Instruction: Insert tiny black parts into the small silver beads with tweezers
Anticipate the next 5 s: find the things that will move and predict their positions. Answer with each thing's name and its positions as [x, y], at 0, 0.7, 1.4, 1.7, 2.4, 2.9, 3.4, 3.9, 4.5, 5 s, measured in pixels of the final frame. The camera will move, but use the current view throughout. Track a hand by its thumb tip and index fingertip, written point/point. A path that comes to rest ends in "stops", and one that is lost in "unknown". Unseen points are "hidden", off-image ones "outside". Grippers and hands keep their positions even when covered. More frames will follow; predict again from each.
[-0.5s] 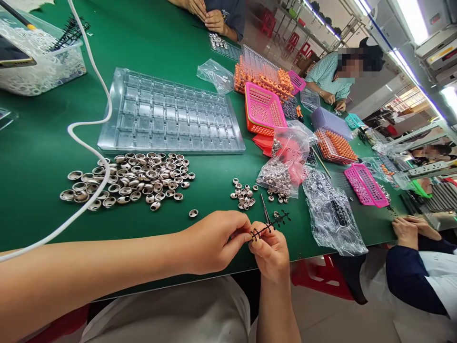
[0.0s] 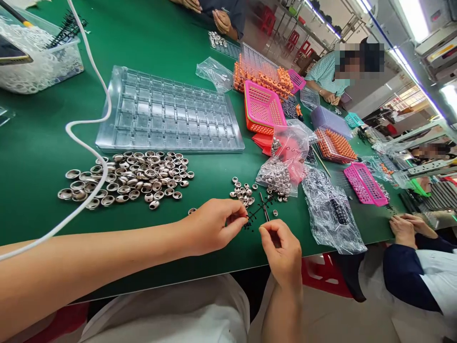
black plastic sprue with tiny parts: [258, 210] [256, 211] [259, 214] [258, 214] [263, 220] [261, 225] [255, 213] [257, 213] [260, 216] [260, 217]
left hand: [246, 220]/[243, 226] [246, 223]/[243, 228] [247, 229]/[248, 231] [245, 226]/[247, 231] [249, 231]/[247, 239] [243, 225]/[246, 232] [246, 221]/[246, 226] [247, 222]/[246, 228] [248, 230]/[249, 233] [247, 227]/[248, 232]
right hand: [262, 230]/[260, 235] [260, 229]/[257, 230] [254, 226]/[254, 232] [252, 228]/[252, 232] [252, 233]/[252, 236] [253, 243]/[254, 245] [261, 230]/[258, 235] [262, 229]/[259, 231] [256, 229]/[255, 232] [254, 230]/[253, 234]

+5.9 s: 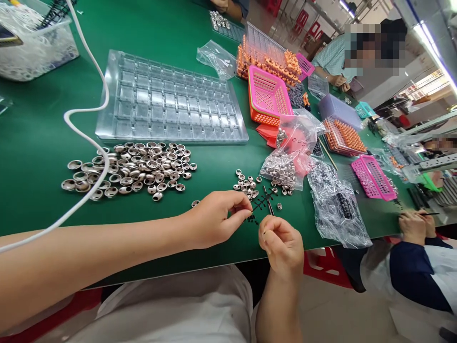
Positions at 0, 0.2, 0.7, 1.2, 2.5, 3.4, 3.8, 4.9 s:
black plastic sprue with tiny parts: [261, 203] [263, 206] [263, 207] [264, 210] [260, 208] [260, 211] [260, 214] [262, 223]
left hand: [250, 212]/[249, 219] [252, 215]/[250, 222] [253, 218]/[250, 223] [253, 223]/[251, 227] [253, 218]/[251, 224] [254, 219]/[251, 224] [252, 222]/[252, 227] [257, 229]/[255, 236]
right hand: [264, 230]/[264, 236] [266, 221]/[263, 226] [264, 222]/[260, 226] [264, 220]/[263, 222] [263, 233]/[263, 237] [268, 221]/[265, 221] [261, 224]/[261, 227] [260, 229]/[259, 231]

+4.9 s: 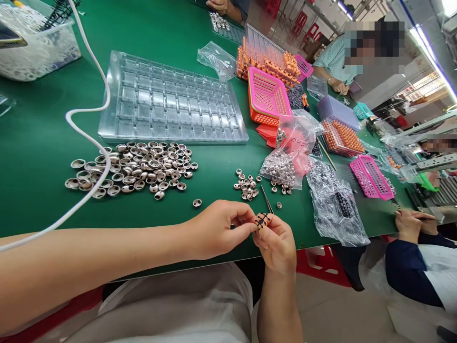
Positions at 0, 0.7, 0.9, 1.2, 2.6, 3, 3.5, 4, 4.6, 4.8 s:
black plastic sprue with tiny parts: [261, 221] [257, 214] [257, 212] [256, 212] [256, 213] [257, 218] [253, 212] [256, 215] stops
left hand: [257, 227]/[255, 234] [256, 220]/[251, 226] [256, 220]/[251, 226] [254, 219]/[250, 224] [255, 218]/[251, 224] [257, 221]/[252, 229] [253, 218]/[248, 225] [256, 220]/[250, 224] stops
right hand: [260, 227]/[259, 229] [270, 220]/[268, 224] [265, 221]/[261, 225] [265, 221]/[260, 222] [260, 219]/[257, 226] [260, 221]/[255, 224] [266, 232]/[265, 236] [266, 221]/[261, 225] [265, 225]/[264, 223] [260, 222]/[259, 226]

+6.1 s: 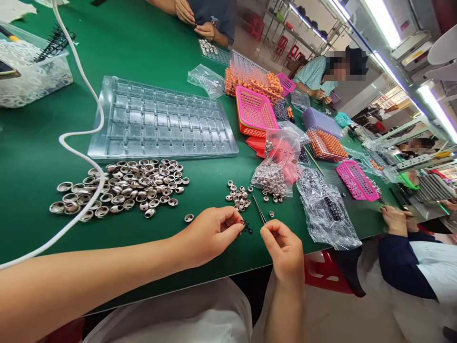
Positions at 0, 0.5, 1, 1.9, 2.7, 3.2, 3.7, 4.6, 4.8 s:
black plastic sprue with tiny parts: [245, 226] [245, 226] [247, 228] [246, 231] [249, 233] [257, 236] [262, 240] [250, 241] [249, 240]
left hand: [246, 227]/[240, 234] [246, 226]/[241, 233] [246, 233]/[242, 238] [246, 234]/[242, 239] [248, 241]/[249, 240] [242, 240]/[252, 234] [249, 211]/[246, 210] [250, 257]/[247, 256] [250, 255]/[248, 255]
right hand: [261, 232]/[261, 238] [258, 231]/[252, 233] [253, 230]/[251, 234] [263, 229]/[262, 234] [259, 237]/[257, 236] [265, 233]/[263, 240] [269, 241]/[265, 244] [256, 241]/[254, 245] [256, 240]/[255, 244]

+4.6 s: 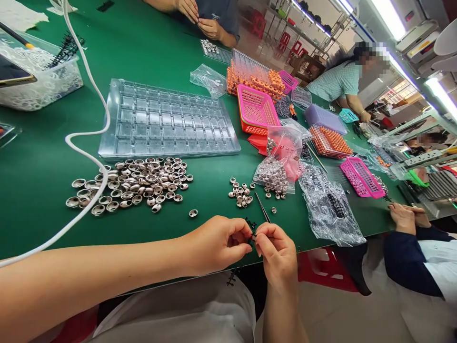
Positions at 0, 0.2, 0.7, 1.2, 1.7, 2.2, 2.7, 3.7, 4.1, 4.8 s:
black plastic sprue with tiny parts: [252, 234] [252, 234] [251, 233] [247, 237] [243, 235] [247, 229] [247, 228] [247, 232] [246, 228] [245, 225]
left hand: [252, 249]/[249, 248] [252, 247]/[250, 248] [252, 237]/[249, 242] [255, 235]/[248, 241] [250, 230]/[243, 237] [249, 230]/[246, 233] [251, 228]/[246, 233] [250, 233]/[246, 236] [250, 228]/[245, 232] [249, 226]/[245, 230]
right hand: [258, 234]/[257, 238] [258, 234]/[257, 238] [257, 230]/[256, 235] [256, 230]/[254, 238] [269, 232]/[269, 240] [261, 225]/[257, 228] [255, 230]/[254, 232] [253, 230]/[253, 238] [263, 225]/[261, 230] [265, 228]/[261, 229]

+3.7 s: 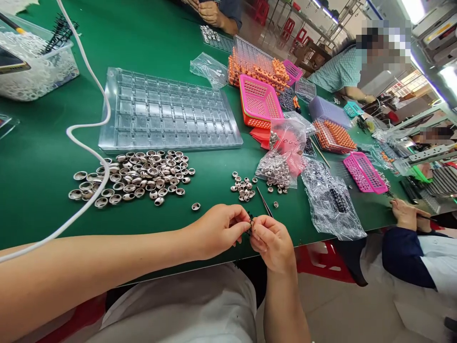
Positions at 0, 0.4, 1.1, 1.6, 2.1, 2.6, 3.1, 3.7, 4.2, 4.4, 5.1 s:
right hand: [256, 224]/[255, 231] [265, 219]/[263, 224] [267, 222]/[263, 223] [272, 225]/[267, 221] [276, 219]/[272, 211] [254, 227]/[253, 230] [257, 224]/[255, 230] [255, 224]/[255, 230] [255, 230]/[256, 236] [260, 228]/[263, 236] [267, 222]/[261, 222]

